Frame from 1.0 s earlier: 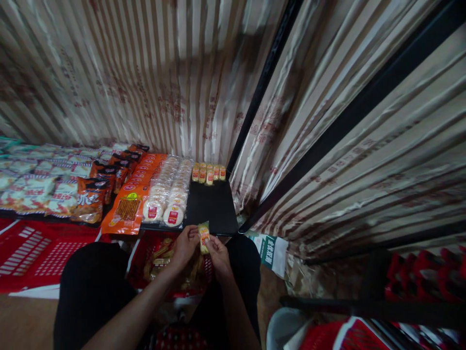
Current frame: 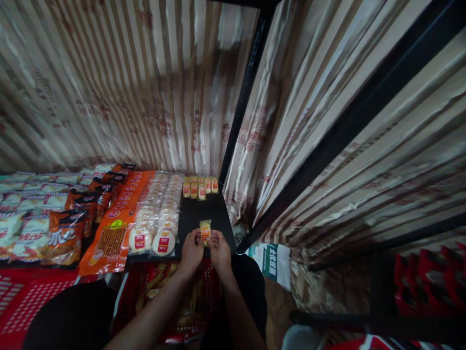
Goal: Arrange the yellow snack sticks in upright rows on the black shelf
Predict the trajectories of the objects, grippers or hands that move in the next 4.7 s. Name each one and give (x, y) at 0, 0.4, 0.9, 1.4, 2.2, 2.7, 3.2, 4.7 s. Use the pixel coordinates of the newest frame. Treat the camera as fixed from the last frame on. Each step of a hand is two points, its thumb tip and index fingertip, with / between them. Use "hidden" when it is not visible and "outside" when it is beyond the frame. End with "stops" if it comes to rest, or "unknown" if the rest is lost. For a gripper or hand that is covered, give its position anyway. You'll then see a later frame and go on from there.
yellow snack stick packet with red label: (205, 232) (208, 222) (210, 212) (213, 200) (212, 192) stops
left hand: (200, 240)/(203, 231) (204, 229)/(205, 221) (207, 220)/(209, 213) (210, 210)/(212, 202) (205, 202)/(207, 196) (204, 201)/(205, 194) (205, 202)/(206, 195) (210, 210)/(213, 209)
right hand: (208, 238)/(209, 233) (212, 228)/(211, 224) (214, 217)/(213, 214) (215, 206)/(216, 202) (216, 196)/(215, 193) (213, 195)/(213, 192) (213, 195)/(213, 192) (213, 209)/(210, 206)

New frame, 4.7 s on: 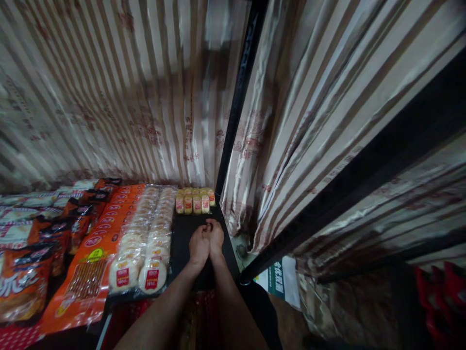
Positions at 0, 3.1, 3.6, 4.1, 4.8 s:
left hand: (205, 230)/(210, 228) (175, 344)/(179, 334) (167, 329)/(169, 333) (153, 327)/(164, 325) (173, 339)/(178, 325)

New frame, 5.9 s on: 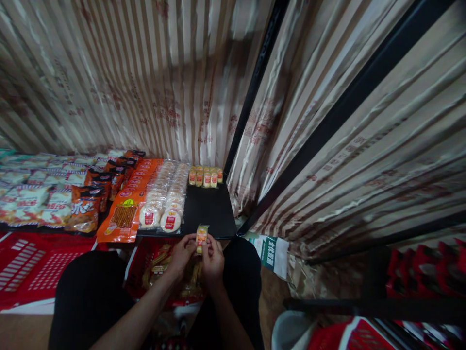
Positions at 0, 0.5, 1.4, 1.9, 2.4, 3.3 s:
yellow snack stick packet with red label: (202, 238) (208, 224) (216, 203) (221, 192) (224, 183) (224, 178)
left hand: (199, 243)/(199, 237) (203, 229)/(205, 227) (212, 207)/(215, 205) (219, 197)/(221, 194) unknown
right hand: (206, 243)/(206, 235) (213, 228)/(211, 226) (220, 207)/(219, 204) (222, 198)/(224, 193) (224, 192)/(226, 185) (223, 190)/(225, 183)

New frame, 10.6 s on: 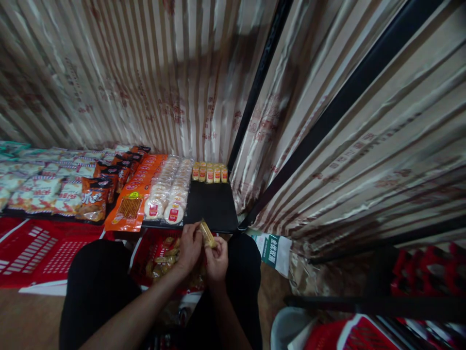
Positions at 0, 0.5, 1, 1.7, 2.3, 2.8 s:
yellow snack stick packet with red label: (208, 234) (208, 233) (208, 230) (208, 220) (210, 206) (206, 198)
left hand: (197, 230)/(201, 224) (205, 225)/(205, 225) (203, 222)/(199, 218) (208, 227)/(206, 222) (208, 212)/(209, 210) (207, 204)/(207, 199)
right hand: (207, 244)/(213, 240) (210, 247)/(208, 239) (215, 240)/(211, 237) (215, 221)/(214, 218) (214, 211)/(214, 207) (210, 205)/(209, 201)

